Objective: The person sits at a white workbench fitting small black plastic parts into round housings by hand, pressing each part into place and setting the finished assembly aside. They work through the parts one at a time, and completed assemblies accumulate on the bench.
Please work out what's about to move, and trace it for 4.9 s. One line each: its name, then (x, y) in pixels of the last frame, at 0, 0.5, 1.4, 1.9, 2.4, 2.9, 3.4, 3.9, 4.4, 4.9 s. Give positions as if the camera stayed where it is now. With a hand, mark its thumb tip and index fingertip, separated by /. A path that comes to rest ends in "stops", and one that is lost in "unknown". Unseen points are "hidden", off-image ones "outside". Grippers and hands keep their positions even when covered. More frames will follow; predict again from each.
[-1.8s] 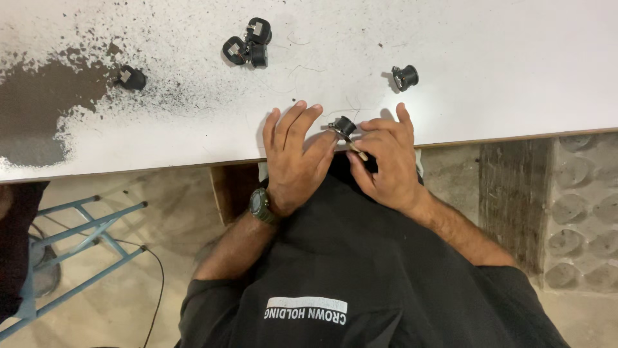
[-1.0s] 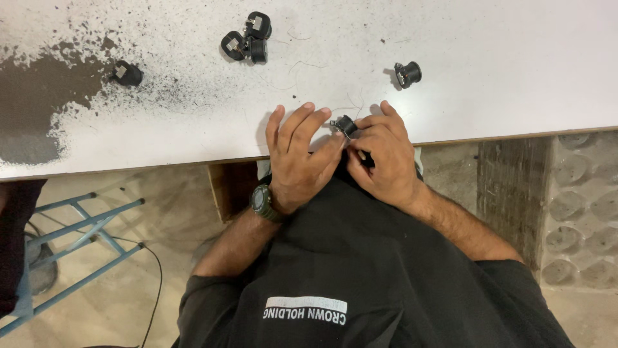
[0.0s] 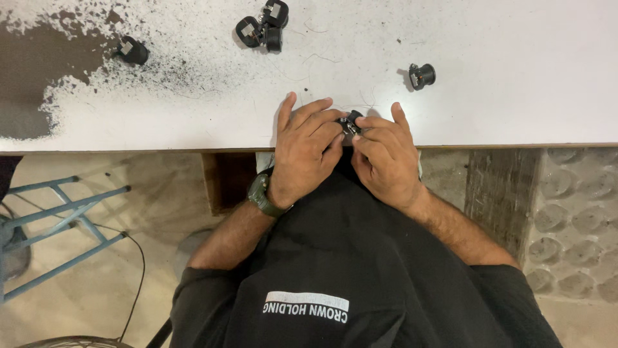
small knife with taped handle: (357, 143) (401, 114) (433, 116) (436, 110) (448, 109) (445, 104) (446, 103) (431, 109) (440, 103) (426, 143)
black plastic spool assembly: (351, 122) (379, 129) (414, 129) (419, 125) (430, 123) (435, 123) (426, 121) (412, 126) (416, 123) (408, 115)
left hand: (339, 136)/(339, 132) (363, 133)/(361, 120) (400, 132)/(405, 126) (407, 126)/(412, 122) (409, 119)/(417, 119) (425, 123)/(437, 117) (405, 124)/(413, 112) (398, 129)/(392, 128) (408, 139)/(419, 107) (400, 131)/(410, 101)
right hand: (358, 141)/(357, 144) (376, 148)/(394, 120) (407, 146)/(423, 124) (413, 141)/(428, 122) (424, 135)/(446, 124) (426, 141)/(447, 122) (426, 134)/(442, 115) (410, 142)/(422, 119) (427, 134)/(430, 114) (417, 139)/(433, 132)

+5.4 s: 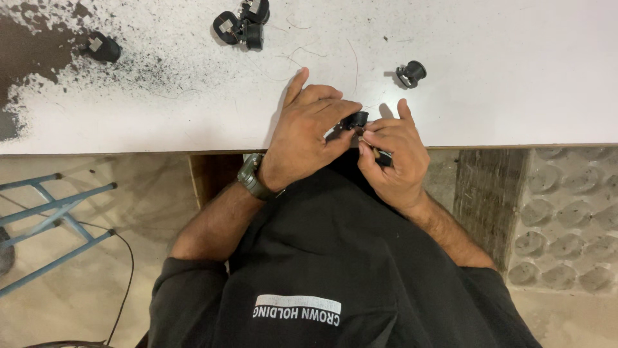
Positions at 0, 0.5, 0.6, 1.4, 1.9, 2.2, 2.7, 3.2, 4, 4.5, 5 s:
small knife with taped handle: (373, 150) (378, 147) (377, 146) (381, 145) (382, 148) (383, 147) (385, 147) (396, 142) (353, 118) (367, 108) (374, 111)
black plastic spool assembly: (355, 120) (360, 120) (359, 118) (361, 118) (362, 120) (362, 119) (363, 119) (400, 84) (425, 7) stops
black plastic spool assembly: (411, 73) (411, 73) (411, 73) (411, 73) (411, 73) (411, 73) (411, 73) (418, 67) outside hidden hidden
black plastic spool assembly: (253, 36) (253, 36) (253, 36) (253, 36) (253, 36) (253, 36) (253, 36) (253, 36) (321, 115) (346, 124) (344, 122)
left hand: (351, 131)/(356, 108) (353, 132)/(361, 107) (353, 131)/(361, 106) (356, 130)/(364, 106) (356, 132)/(365, 108) (357, 132)/(366, 108) (357, 132)/(367, 108) (383, 110)/(386, 76) (334, 130)/(302, 134) (323, 141)/(334, 114) (326, 155)/(332, 145)
right hand: (363, 139)/(368, 137) (368, 141)/(376, 138) (369, 140)/(377, 136) (371, 139)/(378, 135) (373, 142)/(380, 138) (374, 140)/(380, 136) (375, 140)/(382, 138) (395, 145)/(405, 145) (336, 157)/(346, 128) (351, 150)/(358, 112) (349, 140)/(365, 119)

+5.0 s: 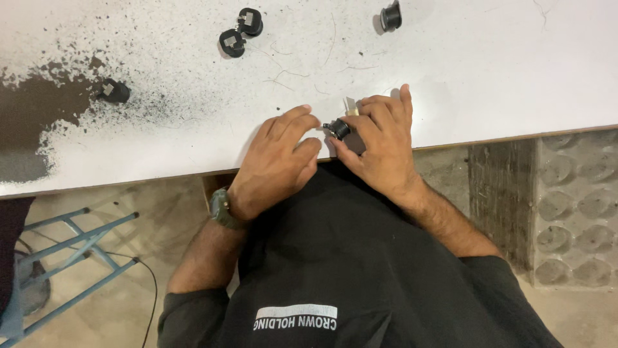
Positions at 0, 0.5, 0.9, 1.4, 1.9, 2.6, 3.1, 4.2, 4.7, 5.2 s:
small knife with taped handle: (352, 112) (366, 144) (350, 155) (350, 157) (349, 159) (342, 152) (353, 120) (346, 163) (370, 117) (358, 116)
black plastic spool assembly: (338, 129) (337, 131) (340, 128) (339, 131) (338, 129) (337, 131) (336, 134) (338, 138) (367, 87) hidden
left hand: (314, 155)/(316, 145) (333, 168)/(324, 151) (323, 143)/(321, 137) (328, 147)/(327, 144) (319, 143)/(317, 138) (318, 146)/(314, 139) (317, 141)/(314, 136) (318, 147)/(311, 146) (298, 123)/(291, 117) (234, 65)/(239, 60)
right hand: (334, 141)/(345, 120) (364, 148)/(373, 134) (345, 149)/(346, 144) (341, 150)/(343, 148) (343, 153)/(346, 152) (343, 149)/(339, 149) (335, 146)/(341, 127) (337, 159)/(340, 154) (362, 105)/(363, 101) (360, 126)/(350, 122)

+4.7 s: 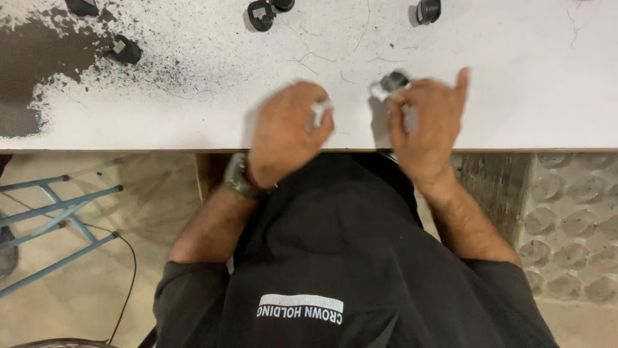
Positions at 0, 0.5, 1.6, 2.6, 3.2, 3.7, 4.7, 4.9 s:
small knife with taped handle: (402, 111) (390, 109) (383, 107) (369, 149) (365, 150) (363, 150) (372, 109) (375, 111)
black plastic spool assembly: (261, 15) (259, 17) (354, 118) (351, 120) (350, 122) (348, 122) (353, 123) (353, 125)
left hand: (326, 109)/(321, 101) (268, 39)/(275, 33) (337, 131)/(339, 120) (340, 134)/(344, 126) (342, 136)/(346, 134) (337, 134)/(337, 130) (342, 117)/(339, 116) (342, 124)/(338, 124)
right hand: (394, 99)/(398, 94) (390, 120)/(382, 114) (355, 136)/(369, 115) (359, 143)/(363, 137) (356, 144)/(361, 137) (357, 144)/(362, 145) (351, 139)/(364, 115) (353, 138)/(367, 118)

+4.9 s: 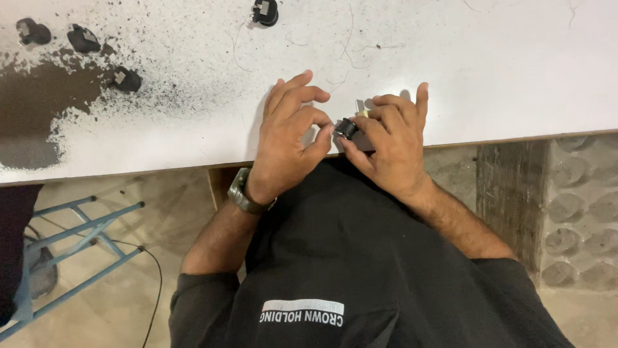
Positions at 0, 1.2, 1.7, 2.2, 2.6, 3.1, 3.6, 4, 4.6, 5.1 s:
small knife with taped handle: (362, 113) (359, 116) (358, 156) (356, 152) (381, 111) (376, 106) (376, 113) (361, 151) (360, 150) (353, 148)
black plastic spool assembly: (346, 129) (341, 132) (347, 131) (349, 127) (398, 54) stops
black plastic spool assembly: (265, 13) (265, 13) (265, 13) (265, 13) (262, 12) (356, 125) (347, 124) stops
left hand: (328, 130)/(324, 131) (327, 132)/(325, 128) (332, 140)/(325, 137) (335, 139)/(328, 136) (264, 30)/(248, 7) (346, 138)/(353, 119) (334, 140)/(336, 132) (330, 143)/(331, 135) (341, 143)/(339, 139) (329, 137)/(330, 133)
right hand: (344, 142)/(354, 121) (341, 145)/(351, 125) (350, 154)/(353, 149) (348, 141)/(350, 139) (385, 115)/(385, 107) (359, 138)/(366, 117) (358, 139)/(366, 125) (354, 147)/(357, 142) (350, 144)/(354, 142) (352, 148)/(355, 147)

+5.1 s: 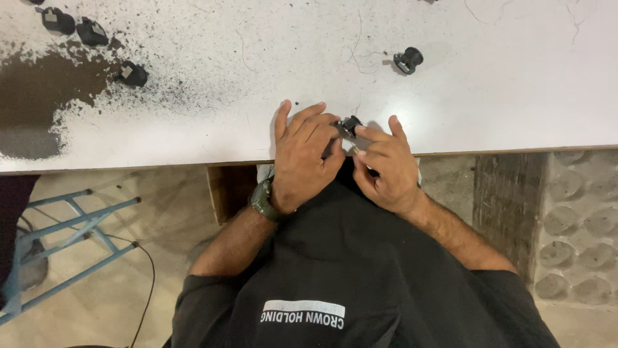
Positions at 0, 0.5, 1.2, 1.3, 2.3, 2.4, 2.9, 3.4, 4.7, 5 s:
small knife with taped handle: (359, 153) (355, 149) (375, 114) (376, 114) (374, 117) (372, 116) (371, 117) (364, 158) (525, 94) (534, 95)
left hand: (335, 140)/(336, 137) (330, 143)/(330, 136) (338, 134)/(340, 127) (338, 135)/(340, 128) (334, 135)/(334, 129) (339, 136)/(340, 128) (334, 136)/(332, 131) (342, 141)/(337, 135) outside (523, 45)/(551, 2)
right hand: (358, 153)/(361, 152) (355, 149)/(353, 149) (358, 142)/(368, 124) (359, 142)/(368, 124) (355, 145)/(366, 128) (355, 144)/(366, 128) (356, 148)/(363, 130) (359, 155)/(362, 148) (518, 96)/(516, 93) (525, 100)/(522, 93)

